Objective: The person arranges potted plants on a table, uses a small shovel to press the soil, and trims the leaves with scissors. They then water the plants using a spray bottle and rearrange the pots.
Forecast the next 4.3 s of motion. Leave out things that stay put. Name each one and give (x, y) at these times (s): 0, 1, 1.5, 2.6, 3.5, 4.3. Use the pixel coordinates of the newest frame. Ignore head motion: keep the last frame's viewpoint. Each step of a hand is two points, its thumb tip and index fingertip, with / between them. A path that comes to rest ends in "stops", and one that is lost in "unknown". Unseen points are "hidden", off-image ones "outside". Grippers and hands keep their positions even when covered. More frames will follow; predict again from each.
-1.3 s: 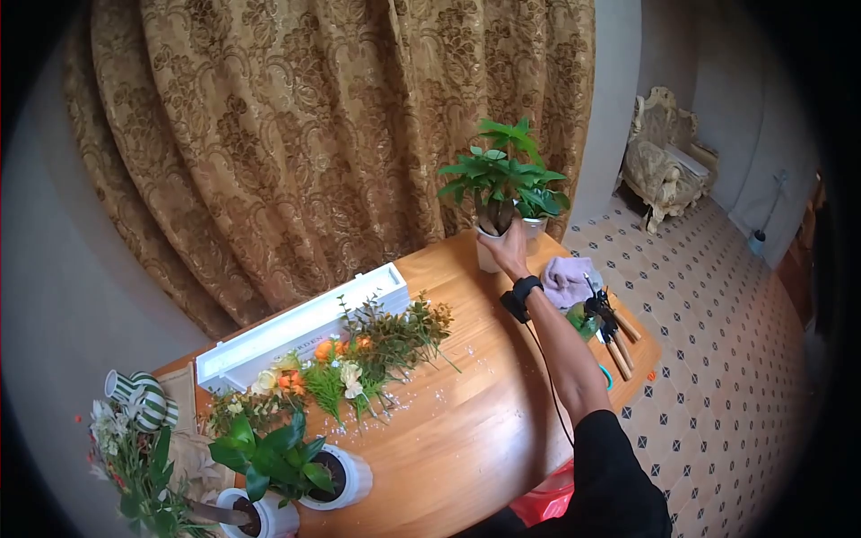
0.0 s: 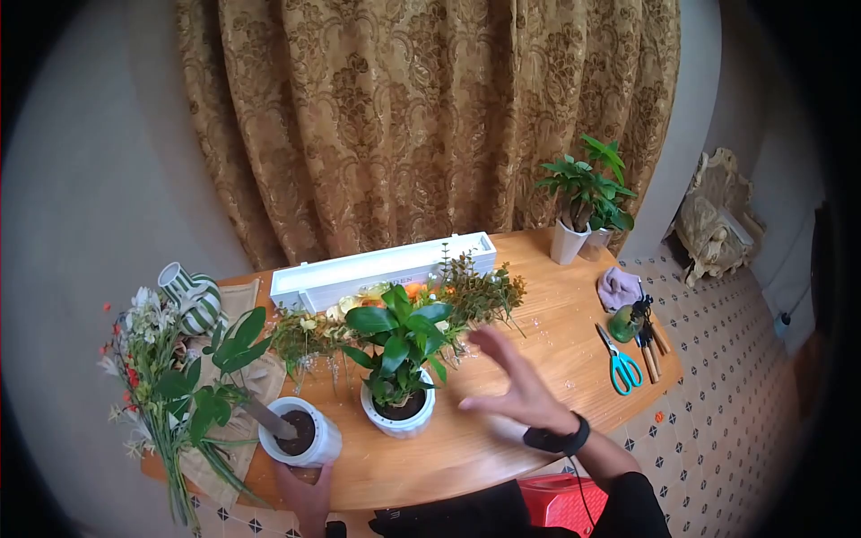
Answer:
leafy bamboo plant in ribbed white pot: (398, 377) (404, 372) (537, 235) (526, 223) stops
single-trunk money tree in round white pot: (273, 424) (274, 424) (272, 427) (272, 431) hidden (360, 420)
right hand: (465, 404)/(484, 324) (400, 433)/(413, 351) (519, 275)/(546, 224) (512, 240)/(544, 211) (517, 249)/(551, 222) (405, 478)/(407, 402)

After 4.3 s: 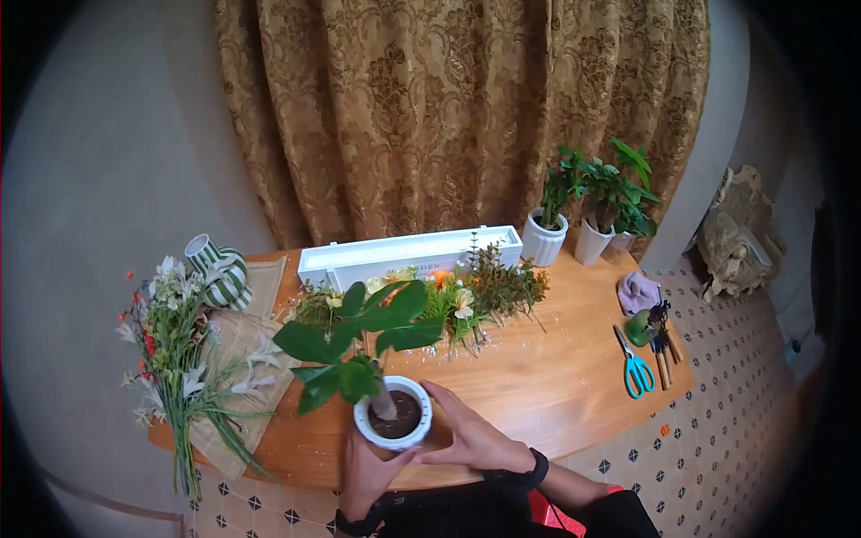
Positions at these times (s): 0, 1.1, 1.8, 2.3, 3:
single-trunk money tree in round white pot: (381, 397) (612, 264) (607, 250) (595, 252) (596, 249)
left hand: (420, 449)/(373, 407) (452, 456)/(422, 407) (450, 453)/(418, 403) unknown
right hand: (420, 458)/(429, 382) (590, 299)/(632, 256) (591, 273)/(627, 248) (581, 279)/(614, 246) (587, 277)/(610, 242)

